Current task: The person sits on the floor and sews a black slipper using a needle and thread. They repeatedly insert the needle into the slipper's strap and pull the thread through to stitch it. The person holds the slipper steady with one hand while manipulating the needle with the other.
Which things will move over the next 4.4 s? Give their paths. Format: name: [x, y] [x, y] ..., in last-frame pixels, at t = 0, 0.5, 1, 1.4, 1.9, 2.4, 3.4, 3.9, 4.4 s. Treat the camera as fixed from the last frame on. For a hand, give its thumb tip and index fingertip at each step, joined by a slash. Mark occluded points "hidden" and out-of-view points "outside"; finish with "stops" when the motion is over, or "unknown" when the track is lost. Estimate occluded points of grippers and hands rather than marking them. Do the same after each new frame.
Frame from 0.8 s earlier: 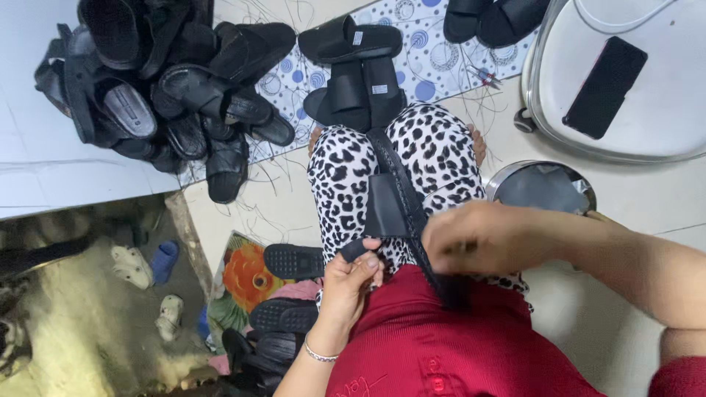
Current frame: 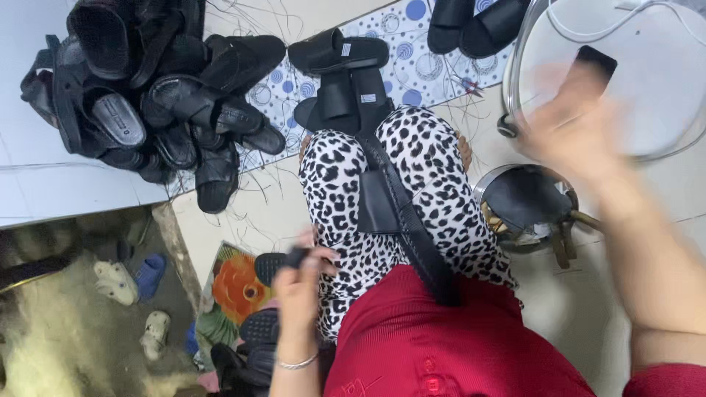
black slide slipper with stitched sole: [403, 215] [403, 215] [403, 215] [403, 215] [387, 214] [385, 217] [393, 224] [395, 218] [395, 218]
sewing awl with wooden handle: [565, 124] [432, 208] [421, 217] [460, 166] [422, 204] hidden hidden [450, 198] hidden
left hand: [313, 261]/[315, 247] [373, 259]/[346, 236] [388, 292]/[367, 314] [268, 257]/[255, 253] [404, 254]/[359, 186] [401, 251]/[352, 190] [383, 238]/[376, 240] [357, 262]/[358, 246] [320, 268]/[322, 248]
right hand: [538, 113]/[542, 95] [409, 205]/[438, 219] [409, 201]/[427, 218] [459, 174]/[440, 149] [424, 211]/[405, 205] [397, 212]/[385, 205] [413, 208]/[395, 208] [426, 214]/[421, 214] [459, 168]/[465, 187]

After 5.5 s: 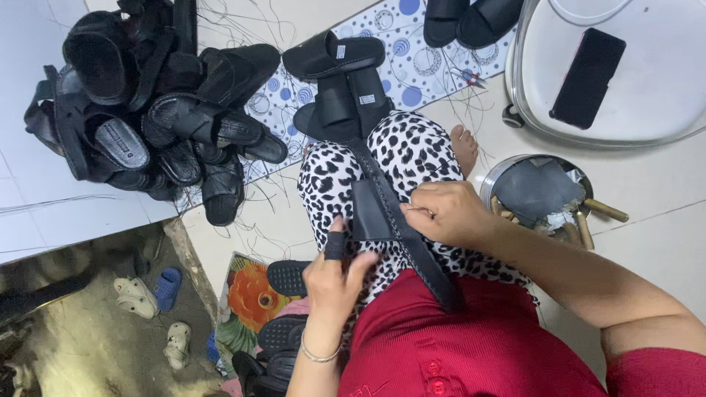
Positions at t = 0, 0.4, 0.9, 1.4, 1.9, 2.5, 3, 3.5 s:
sewing awl with wooden handle: [424, 212] [415, 216] [421, 193] hidden hidden hidden [426, 206] [471, 192]
left hand: [374, 257]/[345, 235] [384, 285]/[363, 309] [297, 250]/[260, 238] [409, 246]/[355, 185] [356, 274]/[354, 271] [389, 234]/[382, 238] [387, 240]/[383, 243] [372, 260]/[374, 247]
right hand: [406, 205]/[429, 222] [404, 204]/[428, 224] [430, 192]/[408, 177] [415, 210]/[408, 203] [395, 214]/[398, 203] [414, 206]/[403, 206] [446, 210]/[434, 210] [442, 217]/[460, 212]

